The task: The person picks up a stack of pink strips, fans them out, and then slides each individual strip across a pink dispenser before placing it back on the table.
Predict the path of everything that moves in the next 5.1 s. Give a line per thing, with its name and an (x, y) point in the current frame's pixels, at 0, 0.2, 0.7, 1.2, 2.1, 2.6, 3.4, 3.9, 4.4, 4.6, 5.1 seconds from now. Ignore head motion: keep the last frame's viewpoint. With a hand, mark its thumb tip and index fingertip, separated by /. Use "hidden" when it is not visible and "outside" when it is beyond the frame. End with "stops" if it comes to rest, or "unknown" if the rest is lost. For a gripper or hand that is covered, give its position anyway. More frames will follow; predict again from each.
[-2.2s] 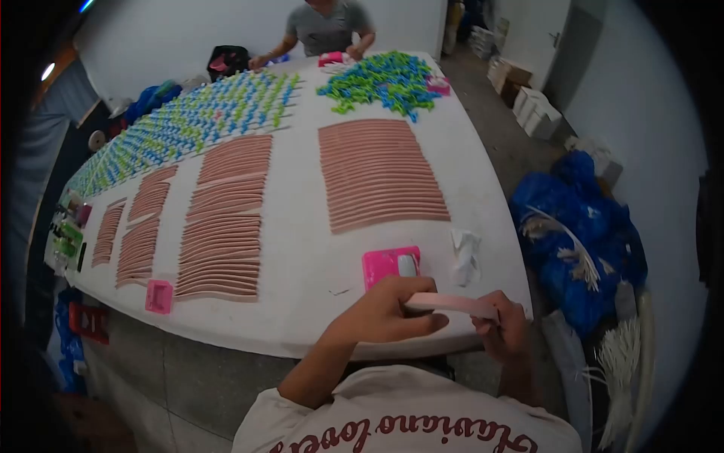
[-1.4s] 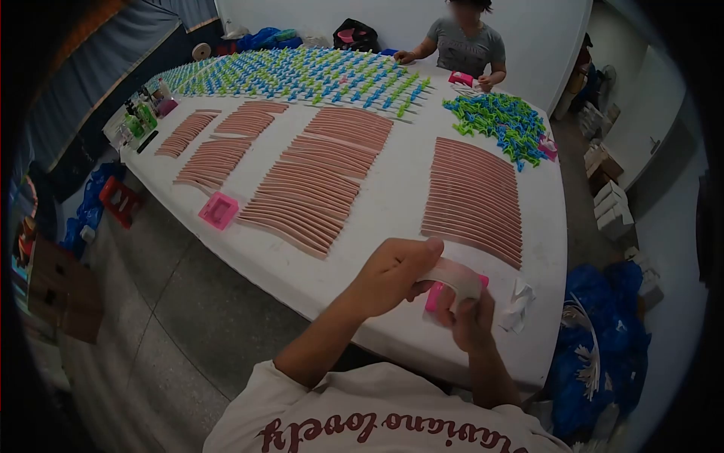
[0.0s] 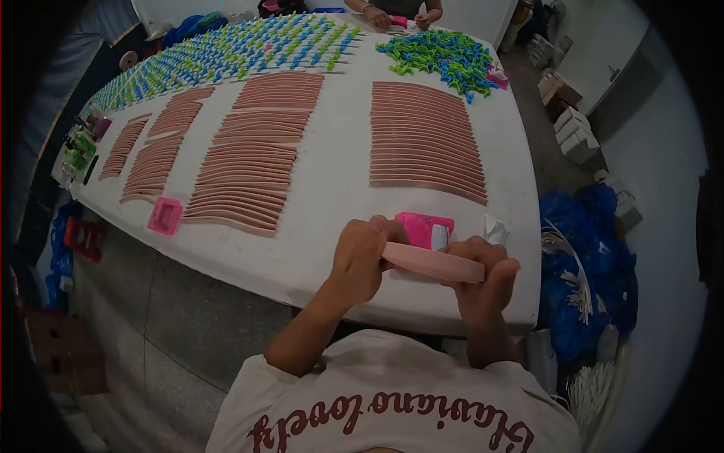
stack of pink strips: (433, 264) (438, 263) (444, 275) (434, 283) (436, 265) (428, 263) (421, 265) (423, 274) (425, 287) (427, 294) (429, 276)
left hand: (377, 218)/(398, 263) (385, 220)/(407, 272) (396, 219)/(415, 271) (380, 219)/(403, 261) (413, 216)/(416, 270) (383, 213)/(408, 262) (377, 225)/(402, 270) (379, 231)/(405, 278) (375, 240)/(395, 275) (390, 229)/(404, 266) (402, 213)/(405, 260)
right hand: (509, 255)/(441, 272) (514, 253)/(440, 265) (518, 263)/(444, 280) (503, 266)/(435, 290) (470, 242)/(422, 264) (488, 253)/(434, 272) (468, 258)/(421, 268) (451, 260)/(421, 268) (452, 258)/(416, 267) (503, 302)/(439, 300) (478, 281)/(435, 280)

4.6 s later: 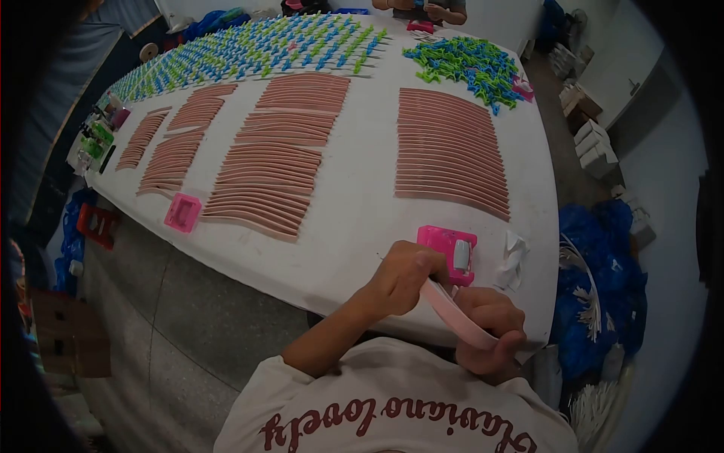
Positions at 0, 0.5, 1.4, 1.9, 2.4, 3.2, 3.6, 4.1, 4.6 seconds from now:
stack of pink strips: (452, 317) (455, 299) (590, 172) (549, 193) (549, 199) (574, 223) (546, 265) (539, 263) (537, 264)
left hand: (423, 252)/(430, 286) (435, 236)/(431, 278) (417, 258)/(425, 241) (411, 256)/(418, 247) (400, 262)/(408, 252) (508, 271)/(514, 254) (571, 257)/(573, 273) (551, 256)/(571, 266) (559, 270)/(565, 257)
right hand: (525, 330)/(462, 323) (503, 308)/(460, 301) (614, 201)/(590, 214) (557, 198)/(554, 223) (554, 205)/(561, 216) (578, 232)/(563, 238) (541, 309)/(520, 313) (536, 313)/(526, 305) (533, 316)/(524, 313)

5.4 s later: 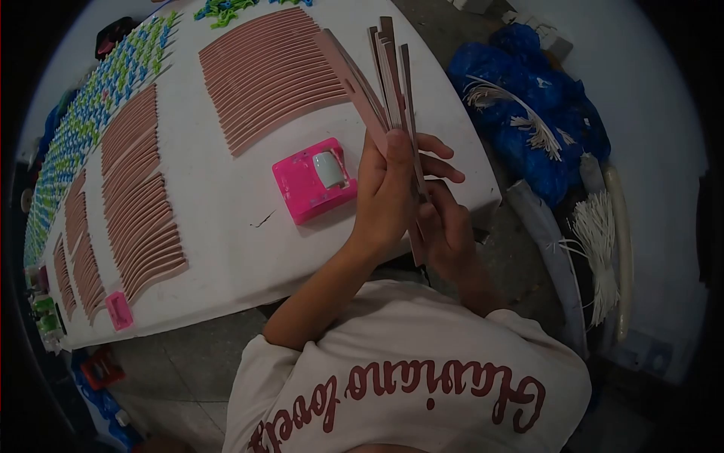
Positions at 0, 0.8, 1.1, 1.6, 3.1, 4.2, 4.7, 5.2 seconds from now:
stack of pink strips: (396, 130) (409, 139) (411, 138) (406, 161) (390, 137) (417, 153) (402, 150) (410, 147)
left hand: (384, 124)/(417, 116) (373, 130)/(399, 99) (381, 135)/(400, 104) (357, 134)/(385, 110) (371, 134)/(396, 117) (346, 126)/(397, 118) (370, 138)/(419, 131) (352, 136)/(412, 137)
right hand: (418, 203)/(407, 196) (418, 196)/(408, 195) (417, 193)/(413, 191) (425, 192)/(420, 193) (404, 196)/(406, 175) (416, 207)/(411, 191) (425, 216)/(415, 207) (420, 213)/(414, 188)

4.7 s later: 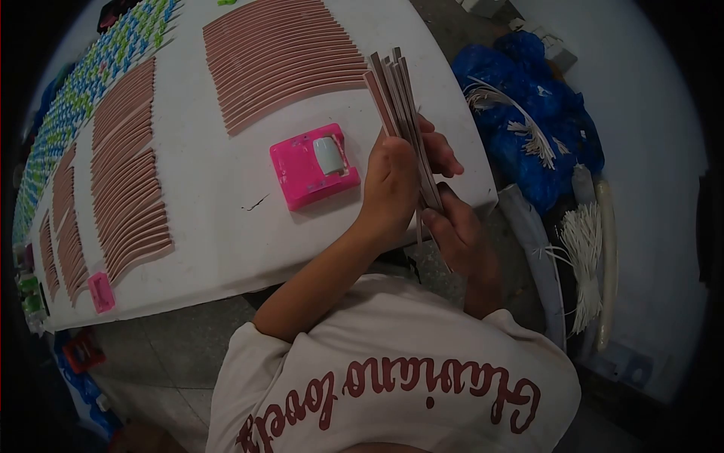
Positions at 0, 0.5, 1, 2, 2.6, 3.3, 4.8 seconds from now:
stack of pink strips: (412, 142) (421, 139) (415, 137) (321, 235) (321, 233) (310, 224) (312, 222)
left hand: (385, 124)/(431, 124) (366, 121)/(422, 129) (407, 120)/(439, 138) (299, 261)/(282, 239) (273, 265)/(249, 214) (288, 245)/(278, 225) (273, 241)/(272, 233)
right hand: (427, 211)/(417, 200) (424, 207)/(419, 181) (422, 201)/(422, 188) (366, 226)/(371, 215) (365, 210)/(359, 202) (348, 218)/(316, 218) (359, 213)/(354, 206)

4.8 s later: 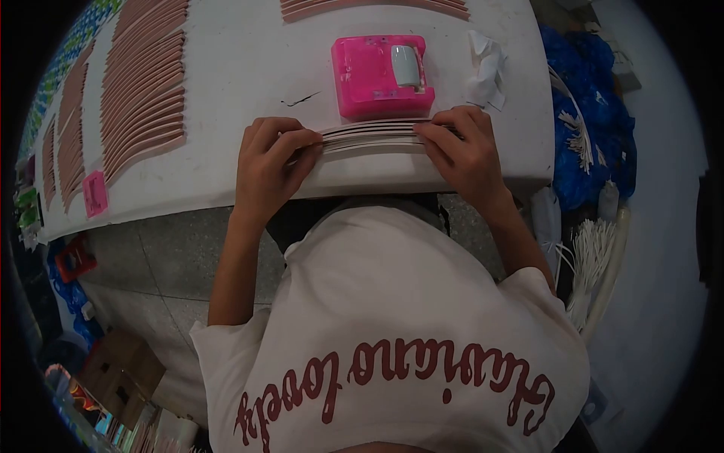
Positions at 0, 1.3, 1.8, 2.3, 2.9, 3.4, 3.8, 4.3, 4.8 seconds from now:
stack of pink strips: (369, 135) (384, 131) (381, 131) (381, 128) (334, 127) (290, 88) (231, 81) outside (543, 63)
left hand: (313, 148)/(316, 137) (294, 167)/(277, 116) (295, 153)/(294, 120) (302, 158)/(293, 135) (274, 203)/(258, 180) (274, 228)/(252, 204) (205, 182)/(177, 163) (263, 75)/(230, 38) (507, 172)/(515, 123)
right hand: (425, 141)/(423, 131) (467, 153)/(480, 110) (466, 146)/(470, 123) (457, 160)/(460, 135) (408, 183)/(409, 157) (383, 122)/(380, 81) (302, 172)/(284, 135) (387, 132)/(396, 84) (585, 93)/(598, 75)

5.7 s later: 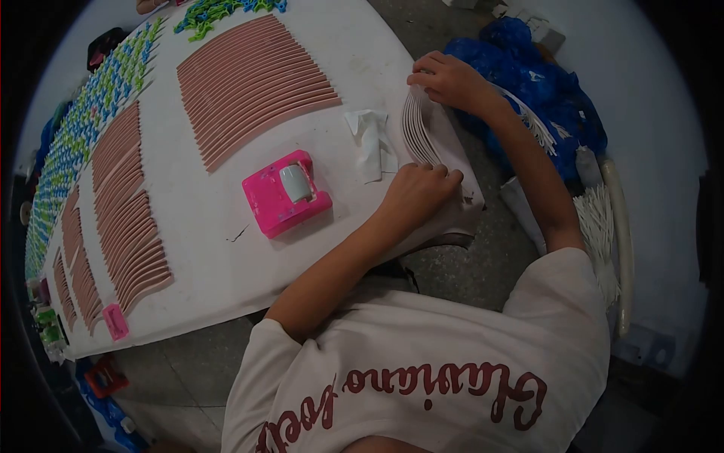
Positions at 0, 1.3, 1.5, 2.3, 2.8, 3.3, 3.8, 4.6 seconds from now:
stack of pink strips: (417, 134) (409, 125) (318, 122) stops
single pink strip: hidden hidden (407, 119) (189, 226) (185, 224) (195, 225) (245, 202) (395, 126)
left hand: (447, 187)/(446, 178) (372, 224)/(366, 206) (361, 219)/(354, 199) (132, 260)/(124, 248) (132, 260)/(126, 250) (148, 258)/(144, 249) (197, 233)/(195, 228) (321, 163)/(319, 154)
right hand: (429, 85)/(414, 80) (447, 161)/(451, 154) (460, 159)/(465, 150) (284, 174)/(266, 173) (280, 179)/(253, 183) (291, 180)/(261, 190) (344, 157)/(310, 164) (484, 104)/(469, 94)

